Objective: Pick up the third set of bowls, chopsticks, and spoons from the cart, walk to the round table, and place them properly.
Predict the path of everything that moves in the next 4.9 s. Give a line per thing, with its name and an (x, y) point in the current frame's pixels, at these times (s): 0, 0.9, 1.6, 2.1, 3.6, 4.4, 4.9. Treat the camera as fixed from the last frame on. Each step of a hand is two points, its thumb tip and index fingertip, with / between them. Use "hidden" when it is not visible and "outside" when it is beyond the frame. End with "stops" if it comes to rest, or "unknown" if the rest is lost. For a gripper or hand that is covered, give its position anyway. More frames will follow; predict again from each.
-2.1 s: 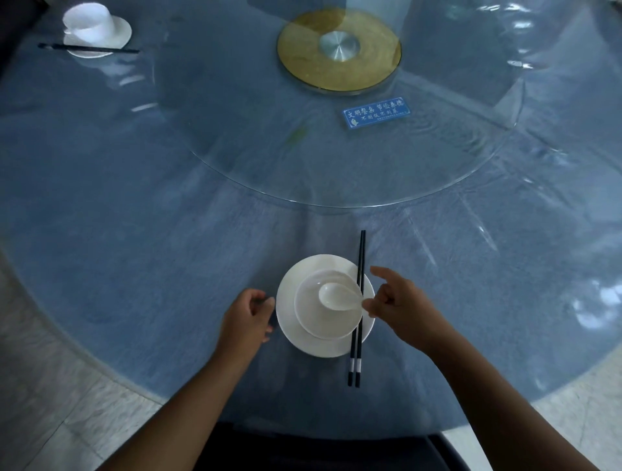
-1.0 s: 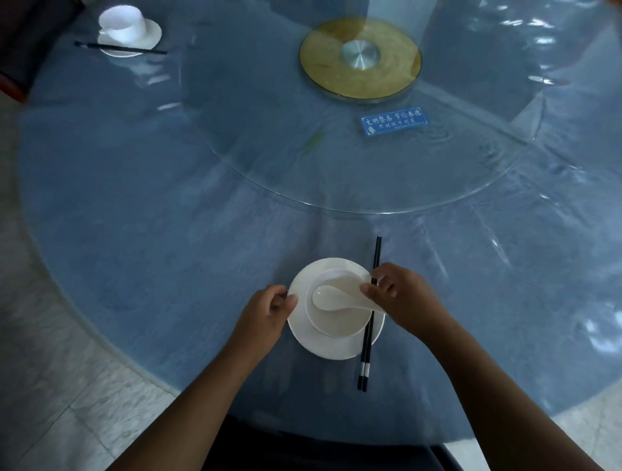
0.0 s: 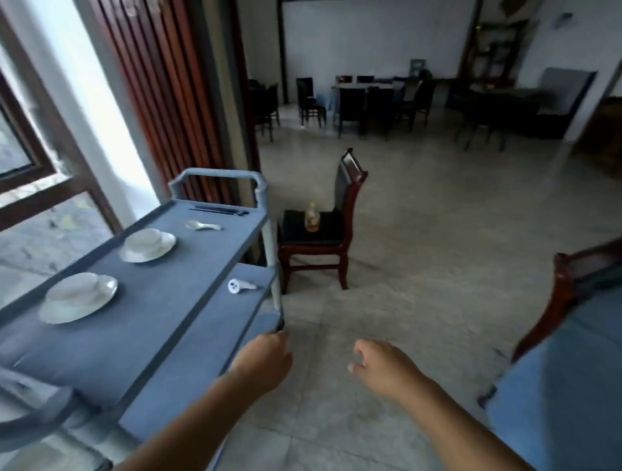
white bowl and plate set: (147, 245) (147, 245) (148, 243) (149, 247) (200, 218) (197, 219) (187, 214)
white soup spoon: (201, 225) (201, 225) (199, 223) (203, 213) (212, 212) (210, 210) (191, 193)
pair of black chopsticks: (220, 210) (220, 210) (220, 210) (220, 210) (212, 210) (218, 207) (199, 200)
left hand: (289, 349)/(285, 343) (188, 258)/(178, 262) (140, 261)/(136, 262) (142, 269)/(133, 266) (190, 236)/(184, 229) (188, 238)/(180, 233) (186, 232)/(174, 232)
right hand: (348, 363)/(359, 356) (224, 227)/(230, 227) (201, 227)/(207, 222) (208, 214)/(210, 215) (220, 212)/(220, 211) (217, 208)/(218, 209) (197, 200)/(197, 201)

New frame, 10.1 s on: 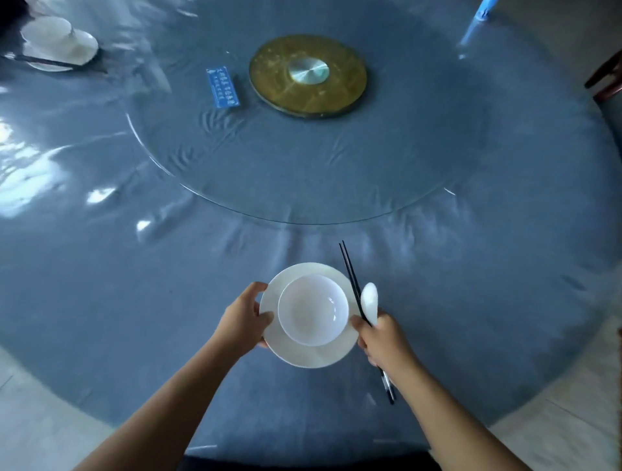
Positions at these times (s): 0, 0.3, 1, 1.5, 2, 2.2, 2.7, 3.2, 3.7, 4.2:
white soup spoon: (370, 307) (366, 310) (400, 310) (384, 316) (374, 265) (365, 264) (354, 254) (352, 253) (373, 260) (329, 299)
pair of black chopsticks: (365, 320) (362, 322) (387, 323) (370, 327) (350, 337) (350, 338) (344, 331) (340, 326) stops
left hand: (264, 316)/(272, 292) (262, 314)/(271, 288) (317, 353)/(318, 361) (371, 394)/(377, 406) (351, 397)/(354, 410) (350, 396)/(351, 407) (341, 385)/(334, 393) (335, 378)/(333, 396) (313, 385)/(317, 378) (258, 323)/(257, 326)
right hand: (353, 319)/(362, 335) (352, 320)/(351, 339) (378, 317)/(370, 332) (360, 322)/(351, 339) (355, 274)/(361, 279) (349, 272)/(361, 275) (342, 267)/(350, 273) (337, 261)/(342, 271) (377, 256)/(368, 270) (352, 302)/(345, 282)

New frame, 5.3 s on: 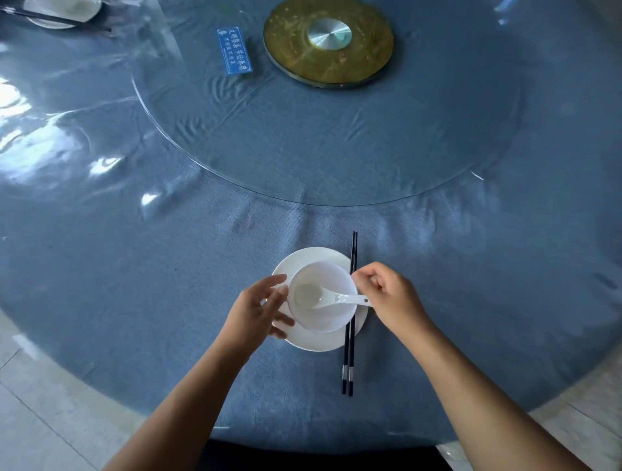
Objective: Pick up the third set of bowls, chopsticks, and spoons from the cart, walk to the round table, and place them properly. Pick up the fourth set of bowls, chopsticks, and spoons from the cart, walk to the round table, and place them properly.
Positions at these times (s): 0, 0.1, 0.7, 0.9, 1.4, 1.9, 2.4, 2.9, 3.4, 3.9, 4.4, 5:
white bowl and plate set: (320, 298) (320, 298) (319, 300) (319, 298) (310, 272) (310, 272) (310, 272) hidden hidden hidden hidden hidden
pair of black chopsticks: (351, 314) (351, 314) (352, 314) (352, 314) (360, 334) (360, 334) hidden hidden hidden hidden hidden hidden
left hand: (282, 290)/(287, 280) (264, 289)/(270, 282) (268, 303)/(274, 286) (270, 302)/(274, 284) (256, 376)/(256, 372) outside outside outside outside outside outside outside
right hand: (355, 276)/(360, 286) (379, 272)/(376, 290) (372, 309)/(371, 315) (371, 307)/(370, 317) (414, 358)/(409, 367) outside/(292, 457) outside outside outside outside outside outside

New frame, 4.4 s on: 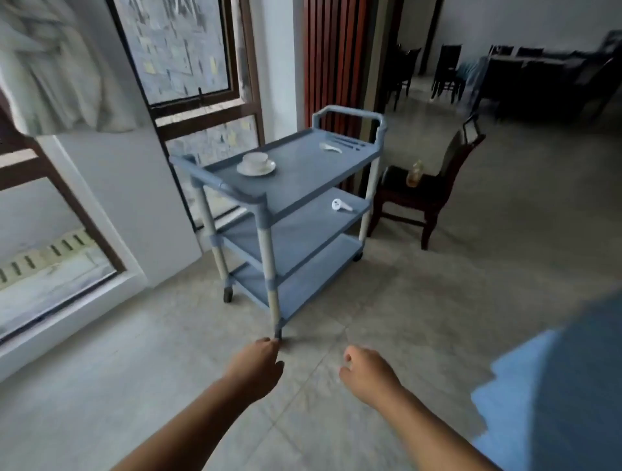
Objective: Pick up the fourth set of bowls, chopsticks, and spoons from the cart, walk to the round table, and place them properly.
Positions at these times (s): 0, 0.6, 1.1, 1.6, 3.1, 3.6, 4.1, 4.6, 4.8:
white bowl and plate set: (256, 165) (256, 165) (256, 165) (256, 165) (314, 144) (315, 147) (315, 143) (313, 143) (310, 143)
left hand: (281, 357)/(279, 346) (312, 203)/(309, 203) (284, 178)/(280, 182) (254, 176)/(246, 182) (310, 151)/(303, 145) (309, 155)/(304, 147) (309, 149)/(304, 145) (307, 150)/(301, 146) (305, 150)/(298, 145)
right hand: (341, 365)/(348, 363) (334, 202)/(340, 204) (306, 171)/(308, 172) (278, 164)/(283, 165) (329, 148)/(334, 148) (340, 144)/(344, 141) (344, 145)/(346, 143) (344, 146)/(346, 145) (336, 143)/(339, 143)

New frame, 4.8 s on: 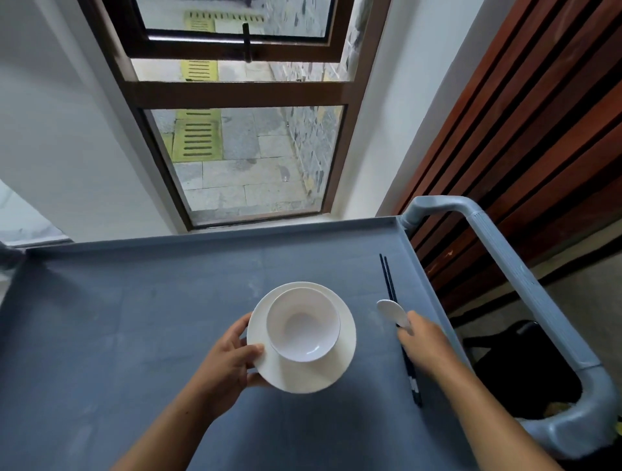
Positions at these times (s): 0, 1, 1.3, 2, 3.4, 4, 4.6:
white soup spoon: (397, 316) outside hidden hidden hidden hidden hidden
pair of black chopsticks: (400, 328) outside hidden hidden hidden hidden hidden
right hand: (403, 329)/(409, 335) outside unknown

